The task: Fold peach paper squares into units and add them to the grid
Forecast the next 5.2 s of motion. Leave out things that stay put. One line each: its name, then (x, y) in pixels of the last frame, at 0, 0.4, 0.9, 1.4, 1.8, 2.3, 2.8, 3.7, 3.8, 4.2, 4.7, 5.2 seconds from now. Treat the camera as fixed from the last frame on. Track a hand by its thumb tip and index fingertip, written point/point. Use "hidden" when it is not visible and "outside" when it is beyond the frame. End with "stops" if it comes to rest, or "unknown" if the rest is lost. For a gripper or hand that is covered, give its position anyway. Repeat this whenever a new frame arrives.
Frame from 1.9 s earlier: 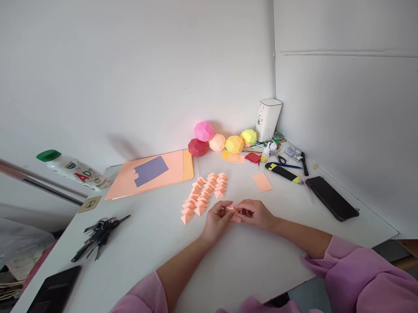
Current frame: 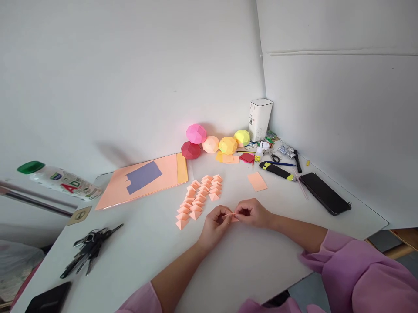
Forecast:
peach folded paper piece: (234, 217) (234, 223) (234, 221) (234, 221) (232, 209) (233, 215) stops
left hand: (231, 214)/(230, 219) (235, 217)/(230, 224) (230, 212)/(228, 221) (232, 214)/(221, 226) (236, 215)/(235, 219) (229, 211)/(226, 219) (231, 212)/(230, 207) (235, 214)/(235, 208) stops
right hand: (235, 216)/(238, 219) (237, 218)/(240, 224) (237, 217)/(241, 222) (237, 216)/(241, 220) (238, 210)/(239, 215) (240, 210)/(235, 213) stops

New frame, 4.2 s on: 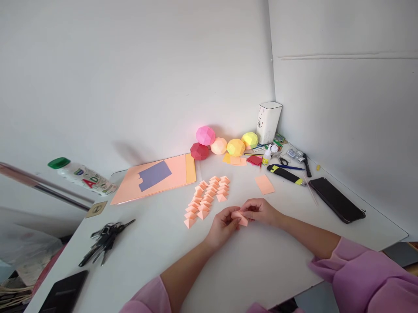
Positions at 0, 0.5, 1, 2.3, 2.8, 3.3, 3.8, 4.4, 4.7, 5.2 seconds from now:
left hand: (242, 217)/(242, 211) (241, 217)/(242, 211) (241, 216)/(240, 210) (240, 215)/(245, 217) (240, 216)/(246, 217) (240, 216)/(246, 216) (240, 216)/(245, 219) (241, 219)/(241, 230) (241, 217)/(240, 226) (241, 219)/(237, 228)
right hand: (243, 214)/(242, 214) (243, 214)/(241, 213) (243, 213)/(240, 213) (243, 216)/(241, 216) (242, 215)/(242, 218) (243, 214)/(242, 217) (243, 215)/(243, 219) (243, 219)/(246, 222) (243, 219)/(248, 222) (245, 221)/(253, 225)

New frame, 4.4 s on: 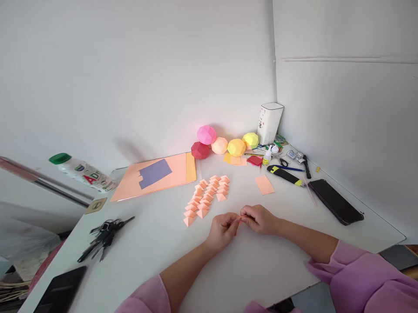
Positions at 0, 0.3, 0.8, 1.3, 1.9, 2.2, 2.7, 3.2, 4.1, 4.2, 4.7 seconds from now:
left hand: (240, 218)/(240, 230) (240, 217)/(239, 226) (240, 218)/(236, 227) (241, 218)/(228, 229) (241, 217)/(229, 229) (241, 217)/(230, 230) (242, 218)/(231, 231) (242, 218)/(231, 231) (239, 212)/(236, 219) (238, 211)/(233, 218) (235, 208)/(241, 221)
right hand: (242, 219)/(246, 222) (243, 219)/(247, 222) (245, 220)/(252, 225) (245, 220)/(254, 224) (245, 219)/(253, 223) (244, 218)/(252, 222) (244, 218)/(250, 222) (244, 218)/(249, 222) (244, 214)/(249, 220) (244, 213)/(247, 218) (248, 211)/(243, 213)

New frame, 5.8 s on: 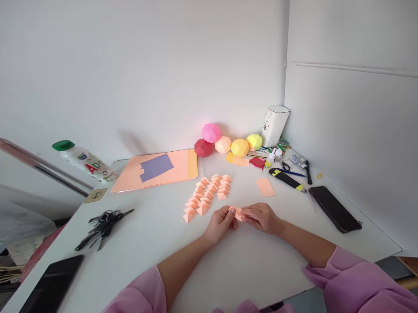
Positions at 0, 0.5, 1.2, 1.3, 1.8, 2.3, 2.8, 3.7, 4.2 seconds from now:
left hand: (236, 208)/(236, 221) (238, 211)/(236, 220) (240, 212)/(234, 224) (240, 211)/(234, 224) (239, 210)/(238, 220) (240, 215)/(247, 217) (239, 221)/(249, 211) (244, 218)/(239, 225) (243, 219)/(238, 226)

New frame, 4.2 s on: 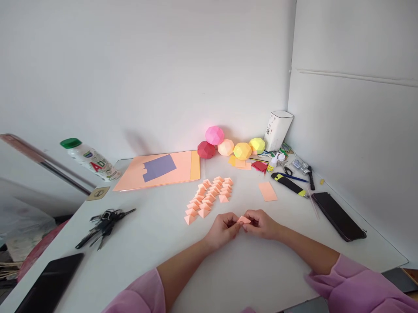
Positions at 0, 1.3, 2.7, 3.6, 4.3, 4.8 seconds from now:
left hand: (245, 222)/(239, 229) (240, 226)/(244, 227) (238, 224)/(235, 232) (236, 219)/(237, 226) (238, 214)/(240, 225) (240, 215)/(240, 224)

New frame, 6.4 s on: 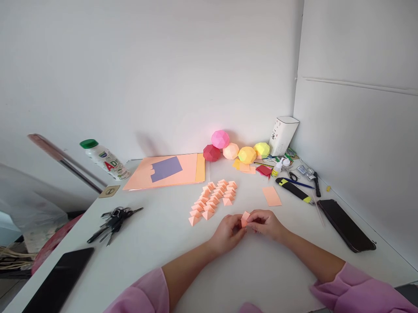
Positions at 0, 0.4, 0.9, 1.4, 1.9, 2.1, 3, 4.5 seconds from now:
peach folded paper piece: (246, 219) (246, 220) (250, 222) (252, 226) (251, 229) (251, 227) (251, 226) (246, 224)
right hand: (248, 223)/(249, 225) (248, 223)/(251, 219) (249, 226)/(250, 230) (250, 230)/(250, 231) (254, 235)/(255, 235) (254, 235)/(254, 234) (253, 233)/(254, 232) (248, 228)/(256, 233)

